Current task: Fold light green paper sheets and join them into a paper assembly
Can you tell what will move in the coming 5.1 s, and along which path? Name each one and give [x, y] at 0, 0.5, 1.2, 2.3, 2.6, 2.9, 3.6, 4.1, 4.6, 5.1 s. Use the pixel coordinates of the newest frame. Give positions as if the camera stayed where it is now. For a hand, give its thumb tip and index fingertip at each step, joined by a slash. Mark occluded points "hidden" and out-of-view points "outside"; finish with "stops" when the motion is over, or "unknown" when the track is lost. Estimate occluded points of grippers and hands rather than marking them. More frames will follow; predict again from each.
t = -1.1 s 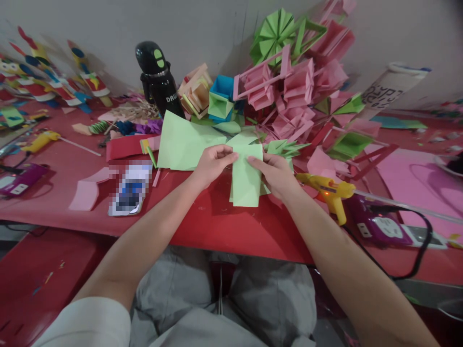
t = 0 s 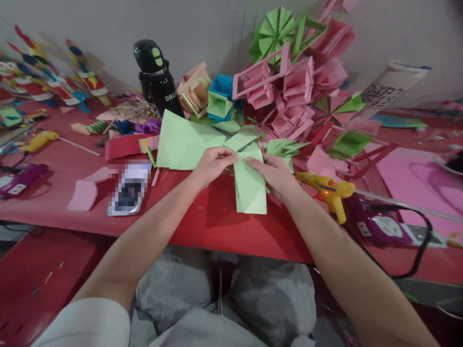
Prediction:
left hand: [243, 157]/[238, 160] [240, 155]/[240, 152] [240, 152]/[241, 149] [240, 152]/[242, 148] [241, 153]/[242, 148] [240, 154]/[242, 149] [237, 158]/[239, 152] stops
right hand: [244, 159]/[243, 160] [244, 159]/[244, 159] [245, 157]/[244, 158] [246, 157]/[243, 158] [246, 157]/[244, 158] [247, 157]/[245, 158] [246, 159]/[245, 159] [246, 158]/[245, 158] [247, 158]/[246, 159] [252, 151]/[255, 163]

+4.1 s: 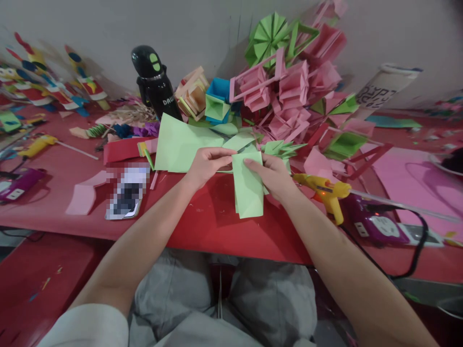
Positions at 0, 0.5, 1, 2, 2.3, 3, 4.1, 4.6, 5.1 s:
light green folded paper sheet: [248, 184] [249, 184] [247, 183] [248, 182] [249, 180] [245, 175] [241, 169] [242, 168] [237, 167]
left hand: [235, 159]/[236, 154] [235, 158]/[236, 155] [238, 158]/[234, 155] [237, 159]/[233, 156] [237, 158]/[233, 156] [233, 155]/[228, 152] [227, 149]/[223, 147] [227, 151]/[223, 148] [224, 148]/[219, 145]
right hand: [244, 160]/[242, 160] [244, 160]/[244, 161] [249, 153]/[252, 165] [253, 150]/[253, 159] [251, 153]/[252, 162] [247, 158]/[249, 163] [245, 159]/[248, 163] [246, 158]/[249, 167] unknown

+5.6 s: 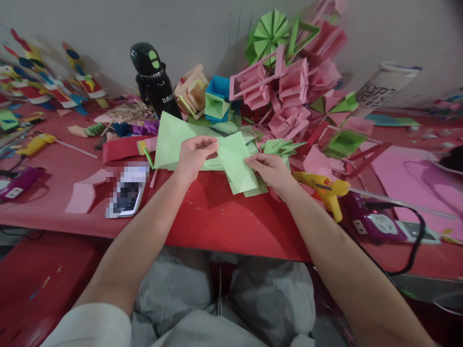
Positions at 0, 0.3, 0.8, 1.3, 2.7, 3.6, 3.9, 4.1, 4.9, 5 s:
light green folded paper sheet: [237, 163] [237, 162] [236, 159] [232, 156] [221, 149] [244, 165] [244, 173] [239, 183] [226, 177] [221, 170]
left hand: [222, 144]/[217, 143] [221, 144]/[216, 142] [218, 142]/[214, 140] [212, 139]/[208, 138] [202, 135]/[198, 133] [225, 149]/[221, 148] [223, 158]/[226, 151] [232, 162]/[232, 161] [220, 162]/[217, 163] [213, 155]/[209, 157]
right hand: [243, 159]/[249, 169] [244, 158]/[252, 170] [245, 156]/[260, 170] [243, 157]/[259, 170] [242, 160]/[249, 169] [248, 156]/[256, 166] [246, 161]/[252, 171] [239, 171]/[250, 180] [244, 173]/[250, 181] [252, 166]/[253, 175]

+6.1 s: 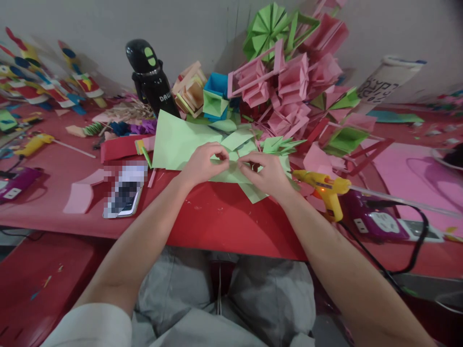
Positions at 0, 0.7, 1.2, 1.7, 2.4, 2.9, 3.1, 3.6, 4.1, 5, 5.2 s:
light green folded paper sheet: [231, 170] [244, 155] [230, 155] [231, 158] [235, 150] [229, 151] [230, 151] [235, 154] [241, 148] [235, 158] [232, 162]
left hand: [227, 163]/[228, 165] [206, 148]/[207, 150] [220, 147]/[214, 151] [221, 148]/[214, 153] [221, 146]/[217, 140] [220, 145]/[217, 144] [225, 145]/[218, 145] [226, 146]/[222, 144] [229, 145]/[224, 143] [229, 143]/[234, 148] [233, 153]/[230, 154]
right hand: [241, 166]/[236, 169] [259, 148]/[258, 150] [248, 153]/[247, 150] [250, 150]/[257, 164] [256, 148]/[255, 147] [237, 164]/[241, 145] [232, 169]/[237, 143] [241, 159]/[236, 145] [248, 152]/[245, 149] [243, 151]/[234, 153] [243, 154]/[246, 150]

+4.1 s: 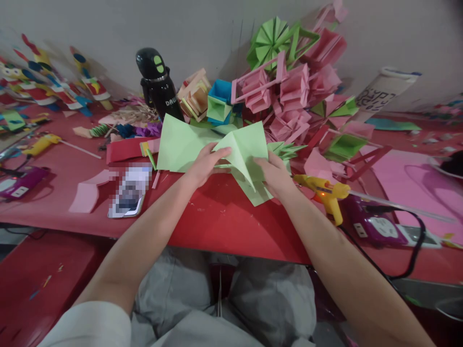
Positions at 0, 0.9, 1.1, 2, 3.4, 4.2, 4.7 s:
light green folded paper sheet: [244, 152] [238, 162] [235, 166] [243, 200] [230, 170] [232, 170] [240, 158]
left hand: [232, 149]/[227, 147] [232, 147]/[237, 152] [236, 157]/[233, 158] [244, 169]/[240, 172] [220, 152]/[222, 148] [215, 158]/[216, 158] [206, 152]/[207, 153]
right hand: [250, 156]/[247, 153] [246, 155]/[237, 157] [246, 158]/[249, 154] [239, 174]/[247, 182] [243, 166]/[242, 170] [248, 164]/[242, 166] [257, 157]/[253, 160]

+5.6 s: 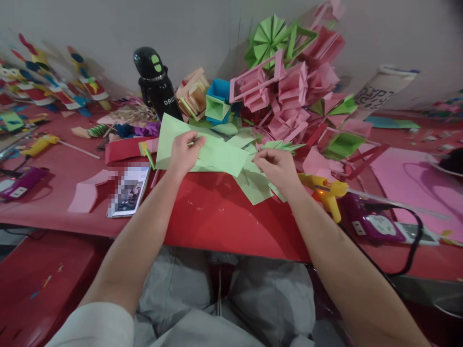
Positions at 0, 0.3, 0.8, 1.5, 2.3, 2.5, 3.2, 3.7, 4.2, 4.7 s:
light green folded paper sheet: [221, 155] [228, 156] [233, 181] [239, 173] stops
left hand: [206, 140]/[200, 148] [212, 142]/[207, 149] [238, 167]/[233, 168] [238, 162]/[233, 159] [237, 164]/[229, 149] [238, 165]/[231, 148] [239, 167]/[240, 158] [237, 166]/[240, 158] stops
right hand: [256, 162]/[254, 165] [245, 159]/[249, 159] [248, 158]/[246, 152] [245, 159]/[244, 159] [246, 157]/[238, 150] [240, 161]/[239, 158] [239, 163]/[244, 164] [239, 163]/[244, 162] [238, 163]/[242, 164] [238, 162]/[244, 166]

